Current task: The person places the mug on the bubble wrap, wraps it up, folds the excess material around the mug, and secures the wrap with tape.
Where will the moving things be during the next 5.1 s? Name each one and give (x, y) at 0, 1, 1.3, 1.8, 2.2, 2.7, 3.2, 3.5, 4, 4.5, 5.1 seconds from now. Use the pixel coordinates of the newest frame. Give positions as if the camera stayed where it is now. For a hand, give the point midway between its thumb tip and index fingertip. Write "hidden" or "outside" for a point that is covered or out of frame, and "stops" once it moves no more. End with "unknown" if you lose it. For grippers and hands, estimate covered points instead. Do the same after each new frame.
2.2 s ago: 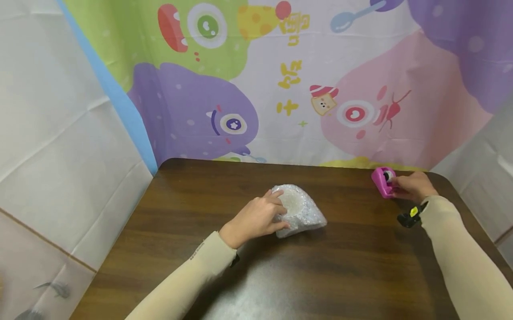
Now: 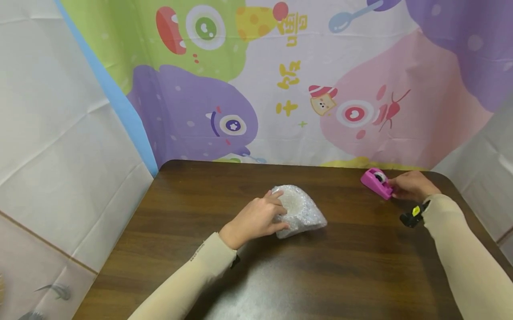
right hand: (378, 184) (381, 184) (383, 183) (378, 181) (380, 179) (382, 176) (380, 178) (381, 179) (386, 179) (385, 179) (388, 183)

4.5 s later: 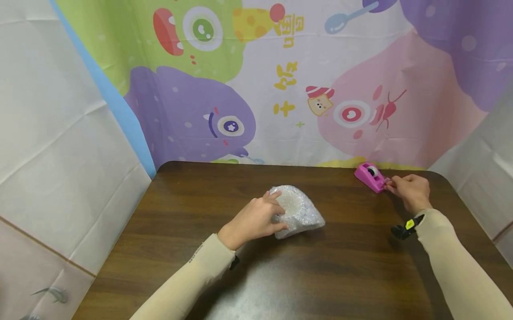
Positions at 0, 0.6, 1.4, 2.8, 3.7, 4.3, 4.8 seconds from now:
right hand: (382, 179) (385, 182) (390, 194) (385, 182) (384, 185) stops

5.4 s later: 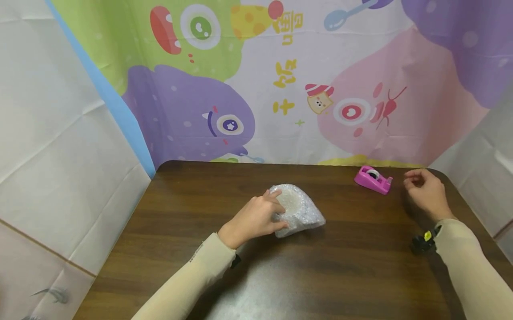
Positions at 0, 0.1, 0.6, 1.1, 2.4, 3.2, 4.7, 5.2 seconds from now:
piece of clear tape: (406, 179) (406, 177) (392, 177) (363, 179) (302, 198) (287, 206) (286, 210) hidden
right hand: (396, 178) (396, 177) (382, 176) (354, 179) (296, 200) (283, 207) (282, 210) (296, 210)

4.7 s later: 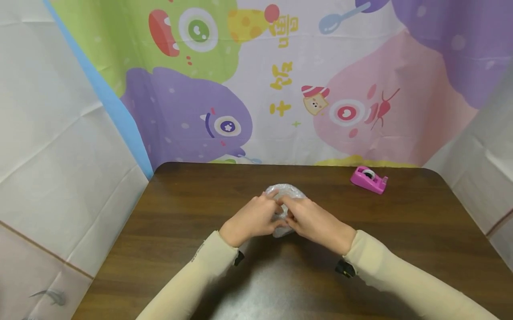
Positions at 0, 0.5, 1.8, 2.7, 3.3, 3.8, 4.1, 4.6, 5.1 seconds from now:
right hand: (280, 210) (293, 210) (302, 207) (302, 207) (302, 205) (294, 208) (288, 211) (291, 211) (290, 205)

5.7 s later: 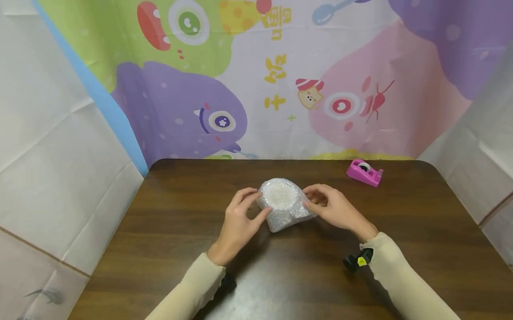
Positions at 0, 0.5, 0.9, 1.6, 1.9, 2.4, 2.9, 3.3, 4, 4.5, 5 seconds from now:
bubble-wrapped mug: (285, 204) (284, 204) (285, 204) (278, 204) (278, 206) (278, 205) (280, 203) (280, 203) (275, 206) (270, 207) (270, 206)
left hand: (265, 200) (263, 203) (263, 201) (258, 192) (257, 189) (270, 205) (282, 224) (274, 223) (250, 213) (249, 200) (251, 199)
right hand: (298, 196) (298, 200) (298, 205) (287, 215) (281, 218) (283, 202) (275, 173) (275, 182) (281, 197) (285, 202) (279, 204)

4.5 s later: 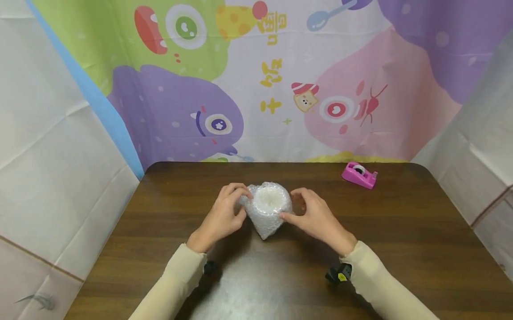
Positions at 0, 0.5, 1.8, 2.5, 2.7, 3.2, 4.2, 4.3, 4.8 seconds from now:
bubble-wrapped mug: (267, 209) (266, 209) (249, 199) (238, 193) (237, 193) (235, 191) (227, 184) (227, 183) (224, 179)
left hand: (246, 202) (248, 201) (228, 192) (219, 187) (219, 187) (217, 186) (210, 179) (209, 178) (205, 176)
right hand: (281, 204) (276, 207) (257, 197) (247, 189) (246, 193) (243, 191) (236, 185) (235, 184) (232, 181)

